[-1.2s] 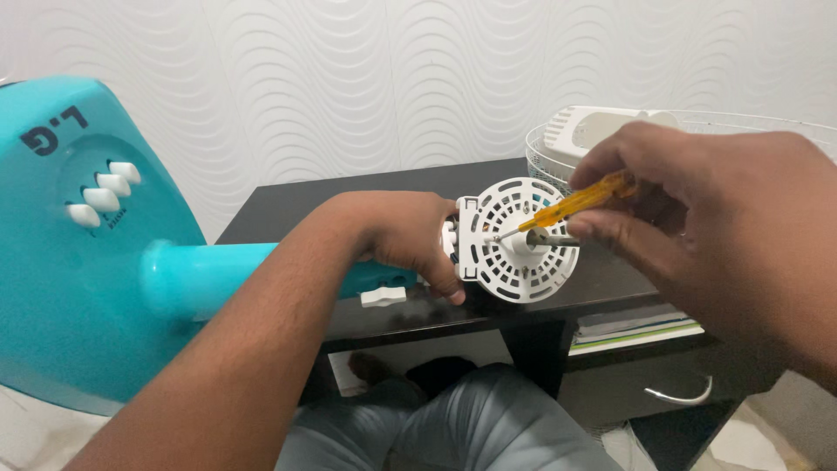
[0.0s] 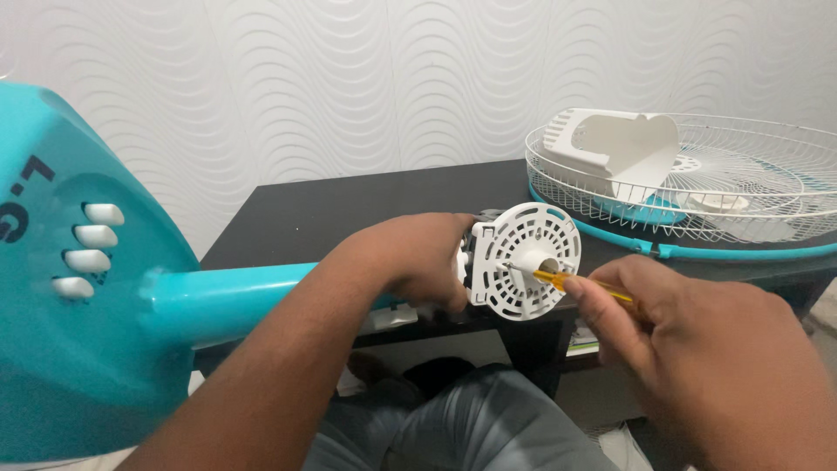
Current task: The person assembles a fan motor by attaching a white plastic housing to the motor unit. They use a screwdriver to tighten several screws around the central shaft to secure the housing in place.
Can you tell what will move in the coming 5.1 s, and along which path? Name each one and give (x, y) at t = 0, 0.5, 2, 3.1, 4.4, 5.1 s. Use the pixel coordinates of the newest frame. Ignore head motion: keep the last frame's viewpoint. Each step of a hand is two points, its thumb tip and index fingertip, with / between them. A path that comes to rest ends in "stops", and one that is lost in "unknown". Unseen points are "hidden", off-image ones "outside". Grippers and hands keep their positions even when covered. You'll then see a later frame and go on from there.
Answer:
teal table fan body with motor: (229, 301) (232, 303) (230, 314) (224, 315) (209, 215) (202, 221)
yellow screwdriver: (578, 287) (583, 296) (573, 292) (606, 285) (714, 127) (674, 144)
left hand: (454, 311)/(465, 244) (456, 313)/(470, 243) (459, 316)/(468, 226) (453, 313)/(464, 229) (406, 271)/(412, 163) (370, 265)/(363, 235)
right hand: (574, 290)/(601, 289) (594, 325)/(619, 303) (596, 308)/(619, 313) (633, 291)/(633, 291) (694, 89)/(712, 117) (636, 118)/(659, 134)

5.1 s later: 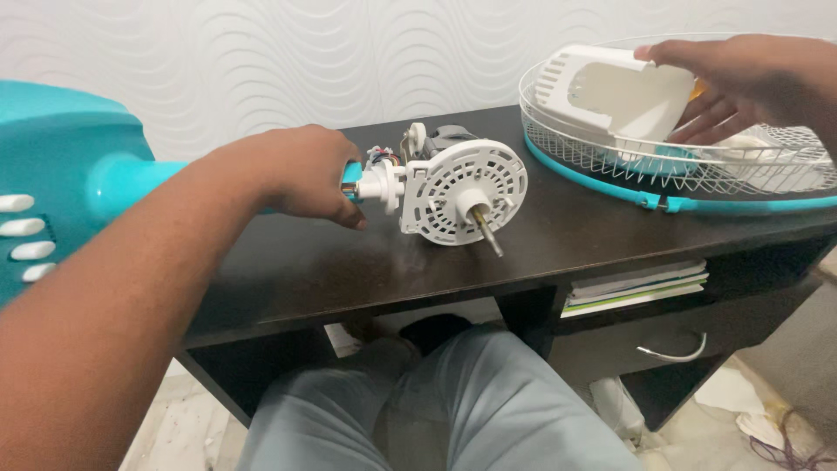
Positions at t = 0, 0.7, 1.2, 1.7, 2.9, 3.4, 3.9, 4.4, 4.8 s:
teal table fan body with motor: (163, 179) (187, 146) (178, 145) (178, 140) (193, 136) (197, 140) stops
yellow screwdriver: (698, 89) hidden hidden hidden hidden (552, 55) (541, 75) (542, 98) (547, 93)
white plastic motor cover: (615, 97) (636, 15) (526, 21) (387, 47) (487, 94) (454, 135) (457, 120) (460, 123) (465, 124)
left hand: (353, 229)/(346, 198) (341, 180)/(345, 131) (323, 152)/(341, 116) (337, 145)/(352, 113) (323, 140)/(336, 117) (325, 147)/(339, 123) (324, 154)/(338, 120) (334, 157)/(342, 126) (338, 157)/(343, 126)
right hand: (654, 59)/(681, 80) (685, 17)/outside outside (410, 101)/(453, 37) (466, 153)/(493, 82) (446, 111)/(489, 57) (460, 134)/(521, 45) (450, 147)/(516, 63) (456, 141)/(525, 66)

